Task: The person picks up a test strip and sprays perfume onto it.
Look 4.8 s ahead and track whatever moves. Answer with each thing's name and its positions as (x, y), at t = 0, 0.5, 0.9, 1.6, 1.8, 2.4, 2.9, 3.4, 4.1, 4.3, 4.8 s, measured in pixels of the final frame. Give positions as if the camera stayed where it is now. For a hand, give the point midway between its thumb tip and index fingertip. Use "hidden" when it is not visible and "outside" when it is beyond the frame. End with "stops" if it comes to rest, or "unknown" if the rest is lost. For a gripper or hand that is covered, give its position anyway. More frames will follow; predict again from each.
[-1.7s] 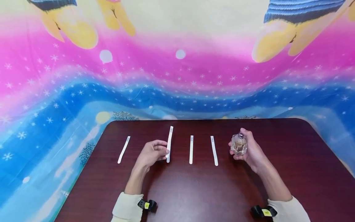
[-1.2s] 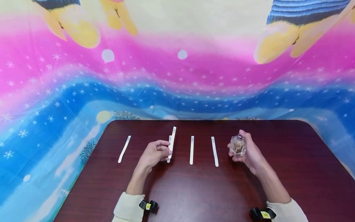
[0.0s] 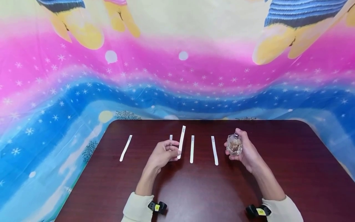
glass perfume bottle: (235, 144) (233, 143) (230, 143) (226, 143) (226, 143) (225, 144) (224, 144) (224, 145) stops
white paper test strip: (181, 142) (187, 142) (192, 142) (196, 145) (197, 146) (198, 146) (203, 148) (205, 148) (208, 150) (209, 150) (211, 151)
left hand: (182, 149) (189, 149) (193, 150) (197, 151) (198, 152) (200, 152) (205, 154) (207, 155) (210, 156) (211, 157) (213, 159)
right hand: (234, 135) (233, 133) (230, 133) (226, 134) (226, 134) (225, 135) (224, 135) stops

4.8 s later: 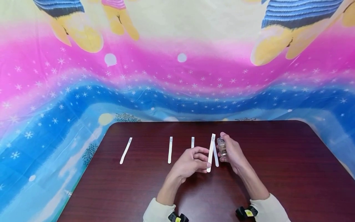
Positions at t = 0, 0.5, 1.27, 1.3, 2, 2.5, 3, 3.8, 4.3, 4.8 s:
white paper test strip: (211, 152) (211, 152) (209, 151) (209, 151) (208, 151) (208, 150) (205, 150) (201, 150) (197, 148) (189, 143)
left hand: (213, 160) (213, 160) (211, 158) (211, 158) (210, 158) (210, 157) (207, 157) (202, 156) (198, 154) (190, 150)

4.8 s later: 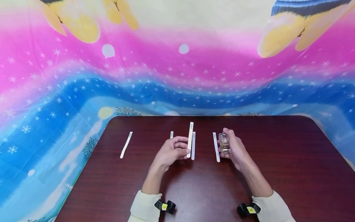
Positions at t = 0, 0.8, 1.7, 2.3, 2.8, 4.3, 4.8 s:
glass perfume bottle: (224, 143) (226, 143) (227, 142) (234, 144) (236, 146) stops
white paper test strip: (190, 139) (189, 141) (176, 141) (163, 143) (154, 142) stops
left hand: (192, 146) (188, 147) (171, 146) (159, 148) (152, 148) stops
right hand: (223, 133) (226, 132) (227, 132) (232, 134) (234, 136) stops

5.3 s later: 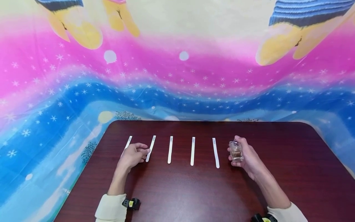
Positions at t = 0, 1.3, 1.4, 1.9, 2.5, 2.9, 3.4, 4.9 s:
white paper test strip: (170, 150) (170, 150) (170, 150) (173, 150) (176, 150) (176, 146) (180, 147) (189, 149)
left hand: (150, 150) (171, 153) (172, 154) (172, 154) (174, 157) (176, 153) (181, 154) (190, 156)

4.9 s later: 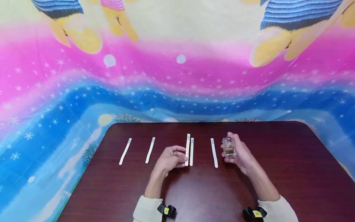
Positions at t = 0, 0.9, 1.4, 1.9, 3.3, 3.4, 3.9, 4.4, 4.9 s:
glass perfume bottle: (229, 147) (227, 148) (226, 149) (220, 149) (215, 148) (216, 148) (217, 148) stops
white paper test strip: (187, 149) (193, 150) (195, 150) (195, 150) (199, 150) stops
left hand: (189, 156) (195, 156) (196, 156) (197, 155) (201, 156) stops
right hand: (228, 138) (226, 139) (224, 139) (220, 139) (214, 136) (215, 136) stops

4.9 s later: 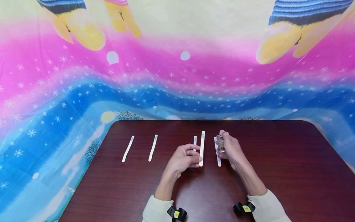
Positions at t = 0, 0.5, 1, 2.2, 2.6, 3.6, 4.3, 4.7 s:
glass perfume bottle: (221, 144) (223, 143) (223, 143) (227, 145) (235, 148) (240, 149) stops
white paper test strip: (202, 149) (198, 147) (195, 146) (186, 145) (183, 147) (178, 147) (175, 148) (175, 149)
left hand: (203, 154) (200, 153) (196, 152) (187, 152) (184, 153) (179, 153) stops
right hand: (221, 135) (223, 134) (223, 134) (225, 136) (234, 138) (238, 139) stops

